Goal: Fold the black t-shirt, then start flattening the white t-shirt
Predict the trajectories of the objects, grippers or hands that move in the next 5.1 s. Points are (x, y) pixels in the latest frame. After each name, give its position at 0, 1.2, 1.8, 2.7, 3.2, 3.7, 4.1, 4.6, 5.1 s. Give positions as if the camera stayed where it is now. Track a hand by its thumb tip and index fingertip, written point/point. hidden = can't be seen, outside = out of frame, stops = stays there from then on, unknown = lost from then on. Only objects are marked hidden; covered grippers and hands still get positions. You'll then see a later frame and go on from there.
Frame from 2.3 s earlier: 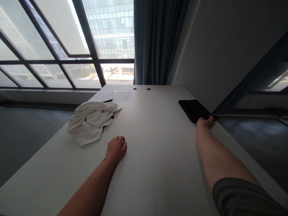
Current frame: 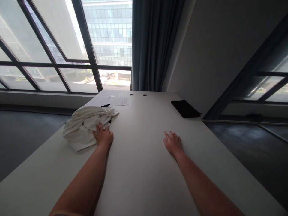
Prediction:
white t-shirt: (87, 126) (87, 126) (94, 125) (143, 142) (138, 143) (146, 137) (148, 134) (148, 135) (146, 136)
left hand: (109, 132)/(107, 127) (90, 112)/(85, 105) (85, 107)/(82, 109) (136, 135)/(135, 132) (127, 137)/(123, 127) (132, 145)/(133, 133) (129, 137)/(130, 135) (131, 136)/(130, 143) (136, 146)/(140, 139)
right hand: (165, 139)/(165, 132) (158, 143)/(160, 135) (158, 143)/(160, 135) (168, 137)/(164, 133) (153, 150)/(152, 149) (169, 134)/(164, 135) (185, 132)/(175, 130) (178, 136)/(180, 130) (159, 146)/(155, 139)

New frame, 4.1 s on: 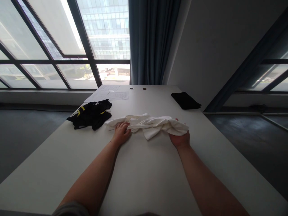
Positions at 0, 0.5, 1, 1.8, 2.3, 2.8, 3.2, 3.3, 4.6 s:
white t-shirt: (147, 125) (146, 127) (146, 128) (147, 126) (146, 127) (148, 129) (147, 133) (147, 134) (144, 141)
left hand: (129, 129)/(130, 128) (130, 128)/(130, 134) (136, 137)/(139, 131) (127, 127)/(127, 123) (125, 125)/(126, 127) (133, 131)/(132, 136) (131, 130)/(131, 127) (131, 130)/(129, 125) (134, 132)/(134, 134)
right hand: (183, 123)/(174, 121) (176, 126)/(178, 121) (158, 137)/(155, 130) (177, 124)/(176, 125) (158, 136)/(155, 128) (157, 135)/(158, 136) (158, 141)/(161, 143) (157, 141)/(160, 143) (149, 141)/(149, 129)

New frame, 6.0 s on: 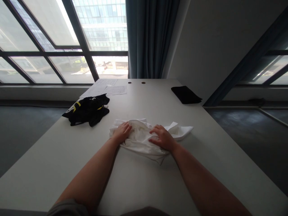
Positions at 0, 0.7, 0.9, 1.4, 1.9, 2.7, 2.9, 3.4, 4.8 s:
white t-shirt: (144, 139) (144, 141) (144, 139) (147, 134) (146, 133) (146, 134) (147, 135) (153, 130) (148, 148)
left hand: (131, 126)/(133, 125) (129, 123)/(130, 128) (129, 123)/(131, 129) (125, 123)/(129, 125) (124, 122)/(126, 124) (122, 122)/(123, 119) (123, 121)/(123, 120) (141, 141)/(142, 135) (142, 137)/(144, 132)
right hand: (148, 139)/(151, 135) (149, 137)/(156, 143) (152, 133)/(155, 138) (161, 125)/(165, 130) (148, 135)/(147, 127) (147, 135)/(148, 135) (147, 135)/(149, 136) (159, 124)/(160, 125) (148, 145)/(156, 146)

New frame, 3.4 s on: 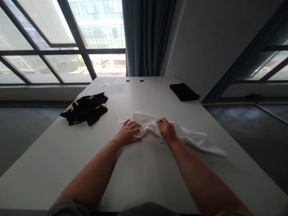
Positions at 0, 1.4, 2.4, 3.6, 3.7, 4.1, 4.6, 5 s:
white t-shirt: (152, 128) (147, 146) (140, 143) (143, 154) (143, 153) (145, 147) stops
right hand: (157, 122)/(158, 123) (146, 143)/(154, 143) (151, 129)/(154, 132) (151, 128)/(153, 126) (151, 128)/(154, 129) (174, 116)/(175, 122) (165, 121)/(166, 120) (161, 123)/(160, 119)

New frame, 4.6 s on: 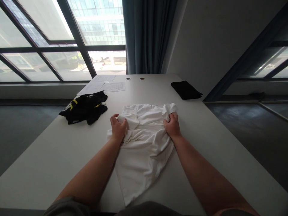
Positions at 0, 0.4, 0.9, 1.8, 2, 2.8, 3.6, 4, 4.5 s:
white t-shirt: (144, 145) (144, 145) (145, 142) (147, 140) (146, 140) (148, 140) (145, 153) (147, 150) (148, 150)
right hand: (166, 120)/(167, 119) (162, 122)/(161, 118) (168, 118)/(168, 118) (177, 121)/(176, 117) (186, 119)/(185, 116) (172, 124)/(173, 117) (186, 128)/(187, 129) (200, 126)/(204, 124) (212, 126)/(211, 124)

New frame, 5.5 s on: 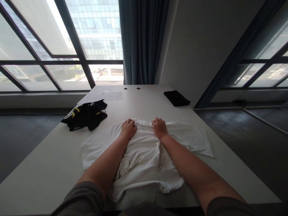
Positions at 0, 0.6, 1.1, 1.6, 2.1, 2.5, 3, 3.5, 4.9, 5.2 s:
white t-shirt: (146, 154) (147, 153) (146, 152) (148, 151) (147, 151) (147, 151) (148, 150) (150, 149) stops
left hand: (135, 126)/(135, 123) (136, 126)/(135, 121) (138, 125)/(136, 119) (139, 123)/(137, 117) (139, 123)/(137, 117) (137, 123)/(134, 116) (136, 122)/(135, 117) (138, 120)/(136, 114) (138, 119)/(136, 113) (133, 117)/(132, 115)
right hand: (154, 125)/(153, 125) (155, 123)/(152, 117) (158, 124)/(160, 119) (163, 122)/(165, 117) (164, 123)/(165, 119) (166, 122)/(167, 118) (162, 123)/(163, 118) (168, 120)/(166, 119) (183, 129)/(182, 124) (184, 128)/(182, 124)

